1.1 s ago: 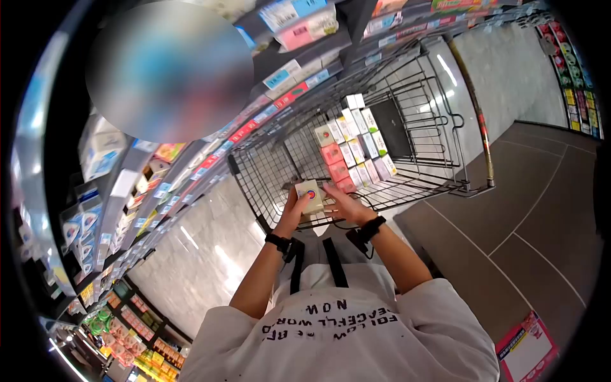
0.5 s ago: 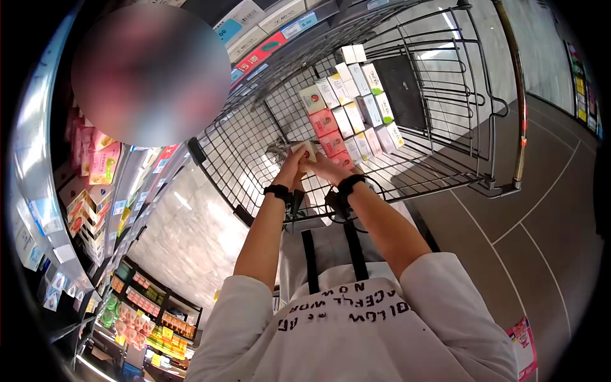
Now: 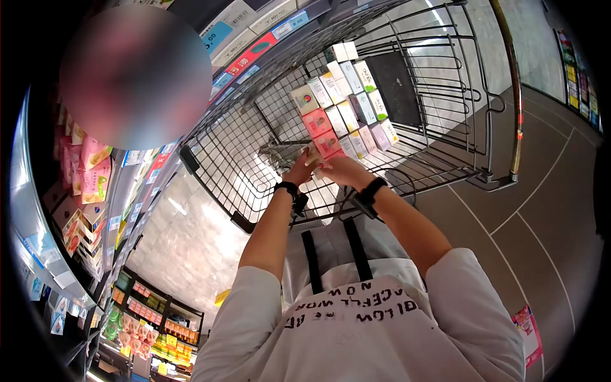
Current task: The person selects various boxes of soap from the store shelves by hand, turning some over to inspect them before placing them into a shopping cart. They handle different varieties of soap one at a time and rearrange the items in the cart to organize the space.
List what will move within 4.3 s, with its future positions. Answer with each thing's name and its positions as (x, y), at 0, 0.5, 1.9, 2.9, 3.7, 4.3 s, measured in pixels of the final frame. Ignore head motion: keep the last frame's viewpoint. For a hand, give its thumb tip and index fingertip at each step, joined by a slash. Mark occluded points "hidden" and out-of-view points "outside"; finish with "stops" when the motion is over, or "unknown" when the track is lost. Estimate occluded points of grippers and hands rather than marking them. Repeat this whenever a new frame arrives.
beige soap box with round logo: (312, 156) (317, 158) (318, 167) stops
white soap box with rooster logo: hidden hidden hidden (292, 200) (290, 134) (297, 135)
right hand: (324, 171)/(331, 169) (406, 197)/(405, 182) unknown

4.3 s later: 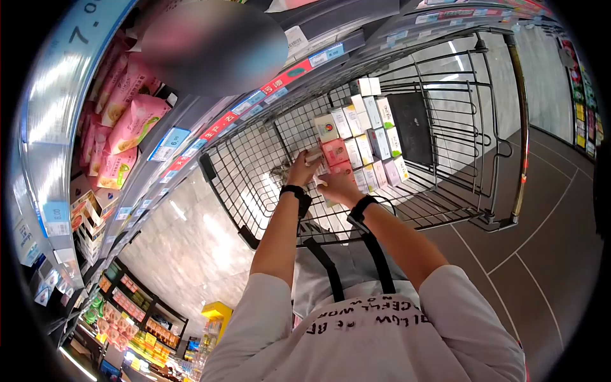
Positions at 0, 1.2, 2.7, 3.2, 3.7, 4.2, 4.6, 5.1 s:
white soap box with rooster logo: hidden hidden (375, 198) (300, 125) (314, 130) (321, 118) stops
wire shopping cart: (363, 148) (363, 148) (363, 148) (363, 148) (363, 148) (363, 148) (366, 142) (375, 144)

